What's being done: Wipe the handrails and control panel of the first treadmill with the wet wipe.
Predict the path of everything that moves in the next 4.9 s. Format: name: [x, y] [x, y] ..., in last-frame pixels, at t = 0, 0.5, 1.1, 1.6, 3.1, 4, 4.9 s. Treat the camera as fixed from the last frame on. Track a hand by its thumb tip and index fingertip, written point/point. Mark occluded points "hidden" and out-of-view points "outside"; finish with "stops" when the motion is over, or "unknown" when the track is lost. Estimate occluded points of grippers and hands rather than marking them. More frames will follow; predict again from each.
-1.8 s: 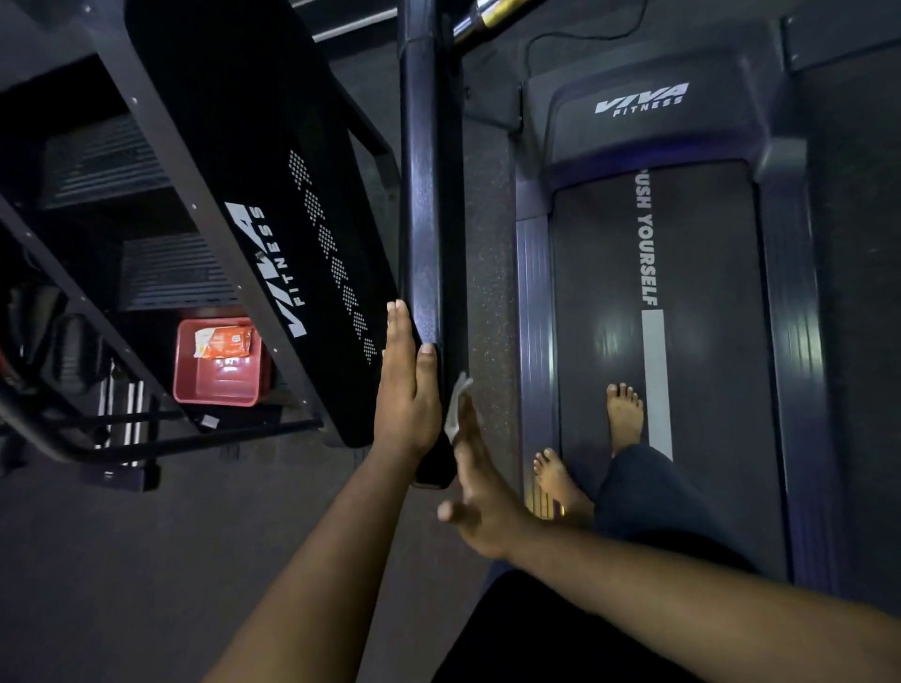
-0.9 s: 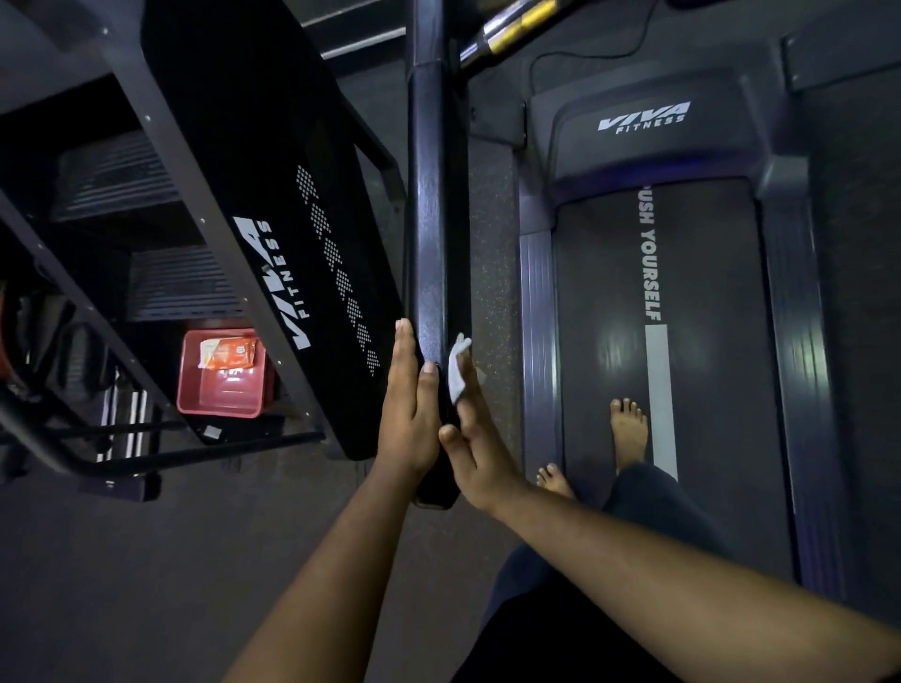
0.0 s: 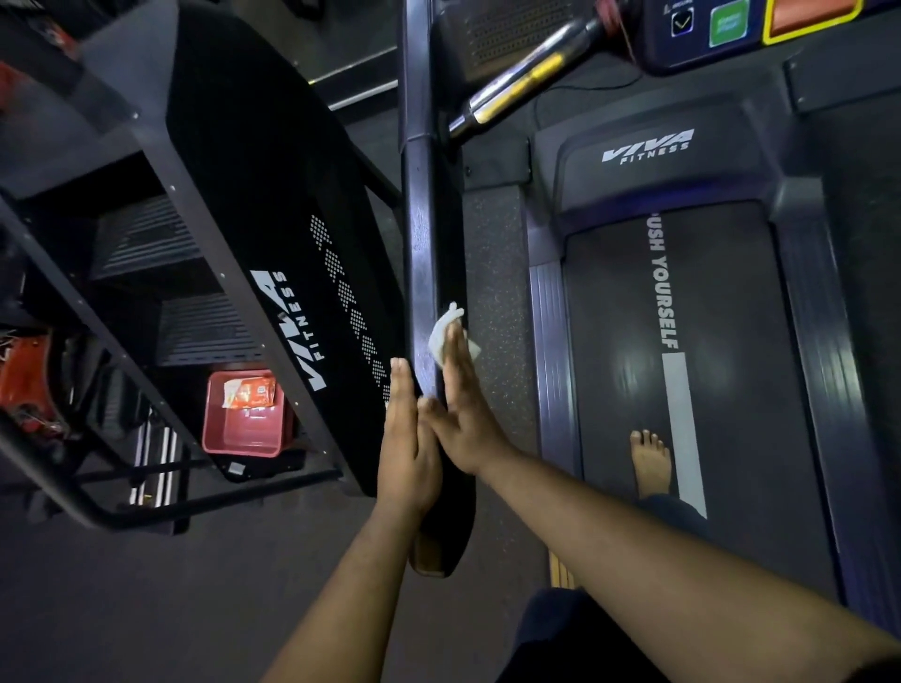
white wet wipe: [450, 335] [464, 271] [447, 182] [426, 199] [435, 563] [576, 224] [542, 70]
left hand: [425, 401]/[401, 362] [427, 345]/[402, 308] [428, 340]/[405, 301] [427, 342]/[404, 304] [414, 579]/[423, 567] [579, 252]/[556, 228] [471, 139]/[425, 92]
right hand: [418, 386]/[453, 327] [433, 283]/[460, 267] [414, 212]/[447, 182] [412, 246]/[424, 197] [449, 591]/[409, 561] [588, 227]/[584, 216] [526, 134]/[528, 73]

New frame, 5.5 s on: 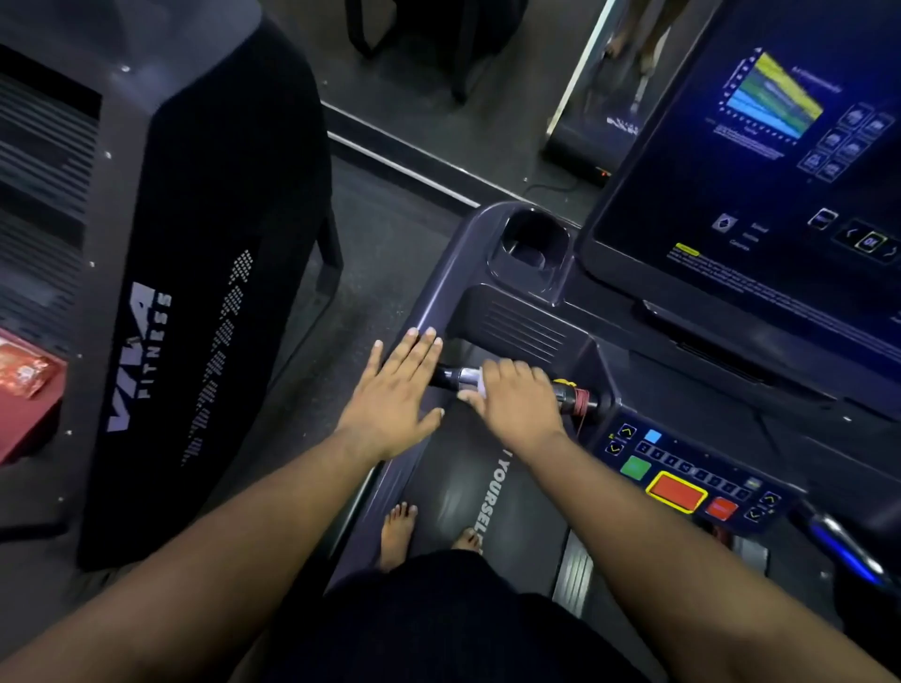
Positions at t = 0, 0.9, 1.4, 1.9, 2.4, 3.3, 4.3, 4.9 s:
white wet wipe: [489, 380] [529, 391] [515, 385] [519, 389] [521, 390] [607, 426] [840, 548] [820, 522]
left hand: [441, 407]/[434, 340] [437, 411]/[428, 334] [435, 408]/[429, 336] [435, 406]/[429, 336] [437, 404]/[428, 336] [560, 450]/[574, 378] [801, 524]/[831, 467] [785, 528]/[828, 459]
right hand: [466, 394]/[495, 377] [502, 425]/[525, 372] [505, 398]/[519, 375] [499, 412]/[517, 368] [493, 418]/[516, 370] [618, 446]/[611, 412] [861, 551]/[841, 538] [828, 515]/[811, 510]

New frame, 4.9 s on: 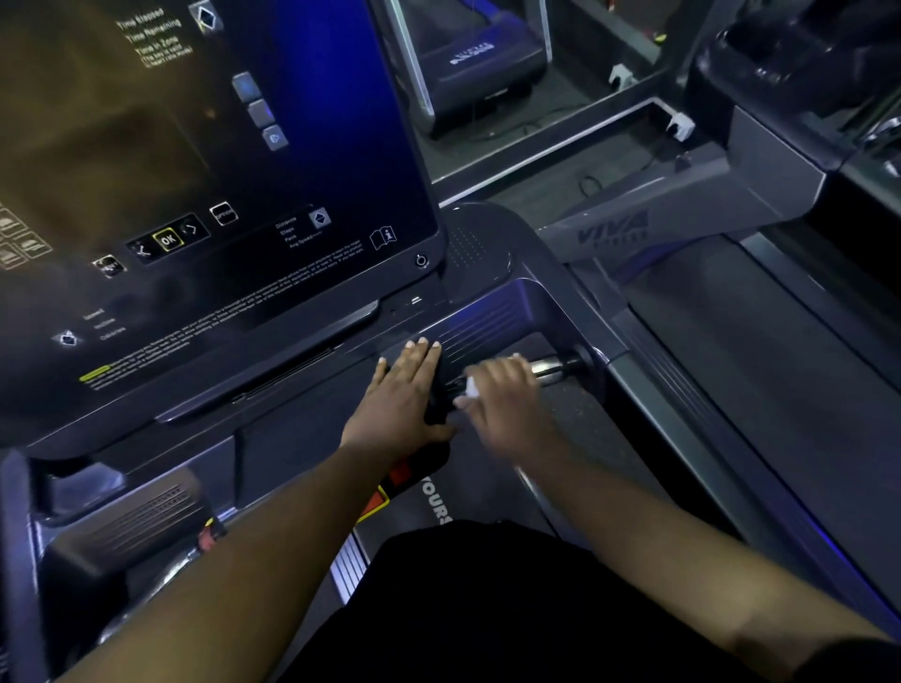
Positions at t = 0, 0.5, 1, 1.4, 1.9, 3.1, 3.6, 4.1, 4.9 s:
white wet wipe: [474, 386] [463, 385] [470, 397] [458, 387] [527, 379] [824, 593] outside outside outside
left hand: [457, 422]/[430, 340] [459, 422]/[432, 338] [462, 427]/[434, 337] [460, 449]/[432, 334] [461, 451]/[433, 333] [633, 549]/[665, 460] [743, 642]/[790, 554] [721, 621]/[787, 556] [698, 599]/[761, 513]
right hand: [460, 386]/[474, 375] [449, 385]/[464, 379] [449, 416]/[472, 372] [441, 388]/[461, 383] [498, 401]/[524, 359] [833, 625]/[830, 584] outside outside/[900, 674] [784, 672]/outside

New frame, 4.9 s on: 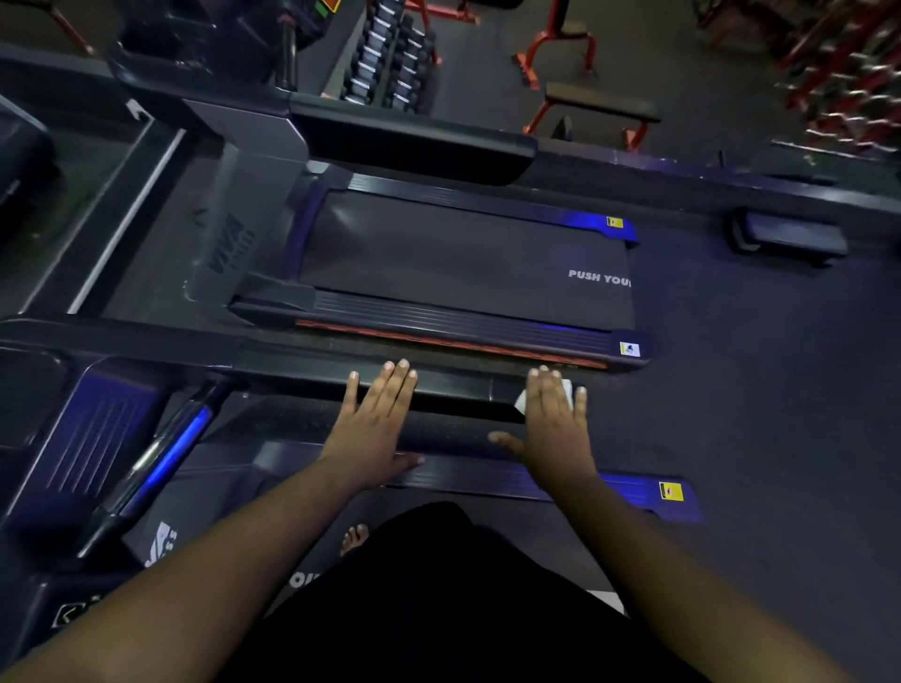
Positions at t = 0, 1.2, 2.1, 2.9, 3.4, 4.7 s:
white wet wipe: [541, 397] [497, 388] [343, 364] [236, 358] [240, 361] [273, 375]
left hand: [426, 454]/[405, 369] [437, 446]/[428, 367] [258, 430]/[216, 360] [229, 445]/[190, 362] [215, 443]/[190, 360] [186, 431]/[132, 394]
right hand: [493, 440]/[534, 378] [469, 428]/[488, 361] [343, 437]/[331, 354] [268, 419]/[227, 349] [267, 407]/[234, 355] [318, 412]/[269, 394]

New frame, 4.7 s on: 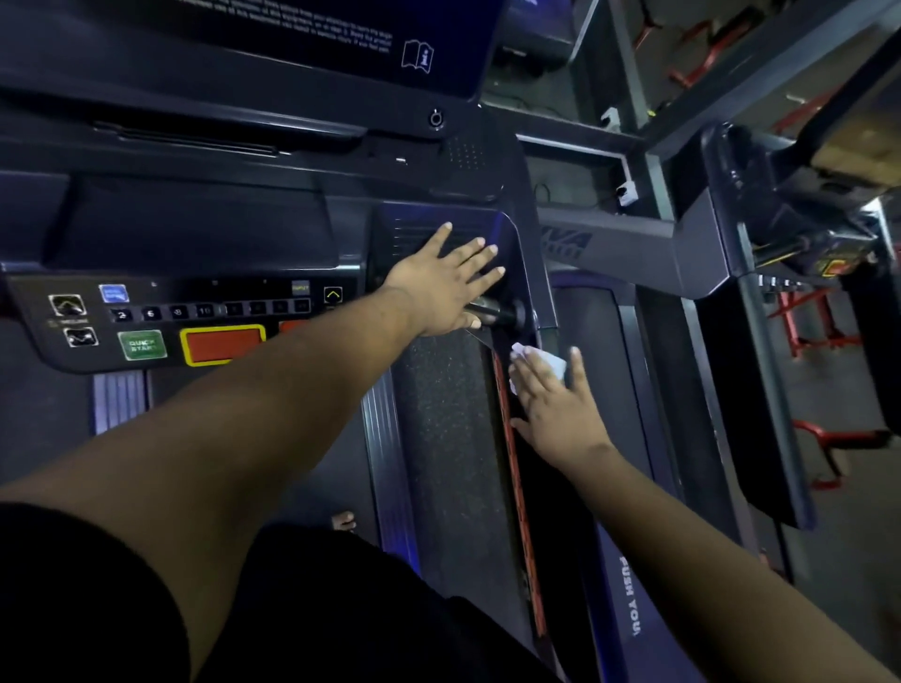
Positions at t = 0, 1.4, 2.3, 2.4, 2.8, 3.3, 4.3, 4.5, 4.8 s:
white wet wipe: [538, 365] [517, 393] [527, 488] [533, 519] [545, 505] [535, 533] [595, 608] [605, 662] outside
left hand: [481, 316]/[500, 260] [478, 348]/[534, 298] [492, 395]/[541, 340] [498, 413]/[546, 360] [509, 457]/[552, 402] [505, 491]/[556, 449] [542, 599]/[590, 549] [564, 674]/[605, 612] outside
right hand: [513, 417]/[515, 364] [523, 436]/[521, 387] [533, 534]/[527, 484] [547, 569]/[539, 517] [544, 567]/[543, 509] [545, 577]/[534, 531] [580, 668]/[606, 623] outside/[609, 674] outside

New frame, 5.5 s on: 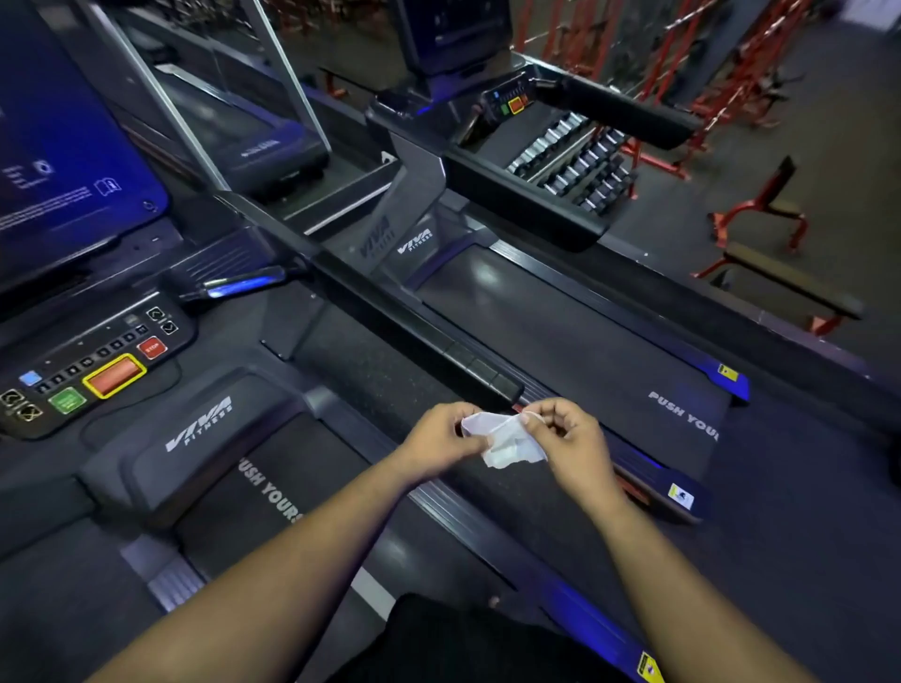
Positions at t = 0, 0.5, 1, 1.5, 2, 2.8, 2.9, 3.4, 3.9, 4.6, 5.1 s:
white wet wipe: [505, 437] [566, 408] [576, 365] [522, 326] [514, 303] [564, 363] [556, 364] [541, 345] [495, 326] [523, 352] [519, 370]
left hand: [491, 444]/[490, 434] [549, 386]/[557, 388] [569, 374]/[558, 364] [517, 328]/[509, 320] [497, 314]/[512, 312] [553, 385]/[567, 375] [544, 390]/[557, 377] [540, 353]/[536, 354] [499, 366]/[483, 359] [479, 365]/[451, 355] [478, 366]/[452, 356]
right hand: [524, 419]/[525, 418] [609, 461]/[609, 448] [576, 371]/[574, 362] [537, 318]/[527, 319] [523, 302]/[524, 306] [560, 347]/[567, 365] [558, 357]/[559, 363] [535, 336]/[525, 333] [502, 320]/[498, 320] [563, 378]/[496, 359] [554, 399]/[498, 375]

